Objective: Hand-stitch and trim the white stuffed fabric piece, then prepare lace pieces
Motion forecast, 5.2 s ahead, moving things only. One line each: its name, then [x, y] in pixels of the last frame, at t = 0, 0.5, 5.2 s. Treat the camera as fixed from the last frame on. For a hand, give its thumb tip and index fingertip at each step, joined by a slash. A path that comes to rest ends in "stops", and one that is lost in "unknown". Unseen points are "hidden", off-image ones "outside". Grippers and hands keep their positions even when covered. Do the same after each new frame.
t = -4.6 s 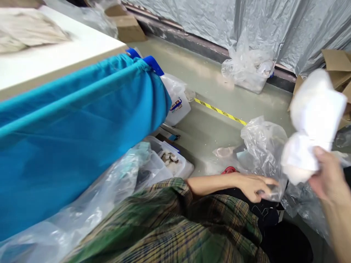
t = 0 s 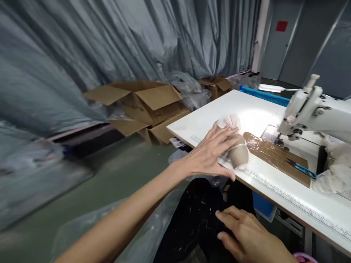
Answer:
bundle of pale lace pieces: [233, 142] [255, 130] hidden
left hand: [236, 172]/[243, 135] [263, 134]/[256, 125] [233, 131]/[231, 137]
right hand: [219, 237]/[211, 216] [294, 191]/[292, 180] unknown

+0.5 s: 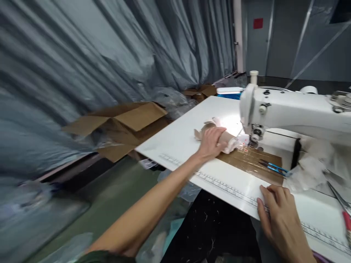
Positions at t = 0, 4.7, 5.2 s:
bundle of pale lace pieces: [219, 137] hidden [202, 134]
left hand: [227, 139]/[226, 130] [185, 145]/[186, 151] [174, 133]/[179, 133]

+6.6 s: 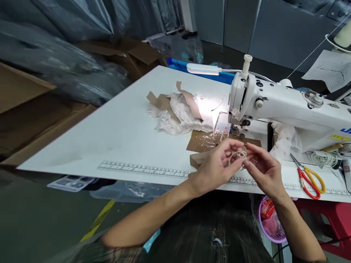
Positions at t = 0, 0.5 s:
white tie string: [237, 157] [250, 160]
left hand: [245, 162]/[243, 149] [252, 160]/[251, 145]
right hand: [244, 163]/[242, 146] [256, 156]/[247, 148]

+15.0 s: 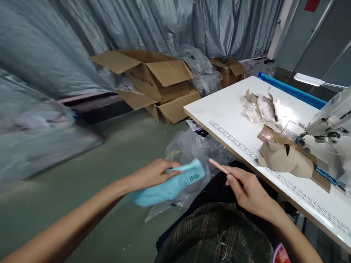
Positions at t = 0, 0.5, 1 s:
pink pencil: [222, 169] [287, 165] [283, 181]
light blue paper ticket: [169, 185] [208, 149] [239, 141]
left hand: [184, 167]/[179, 175] [195, 134]/[202, 126] [238, 141]/[240, 135]
right hand: [226, 176]/[217, 162] [286, 186]/[290, 174] [276, 173]/[268, 164]

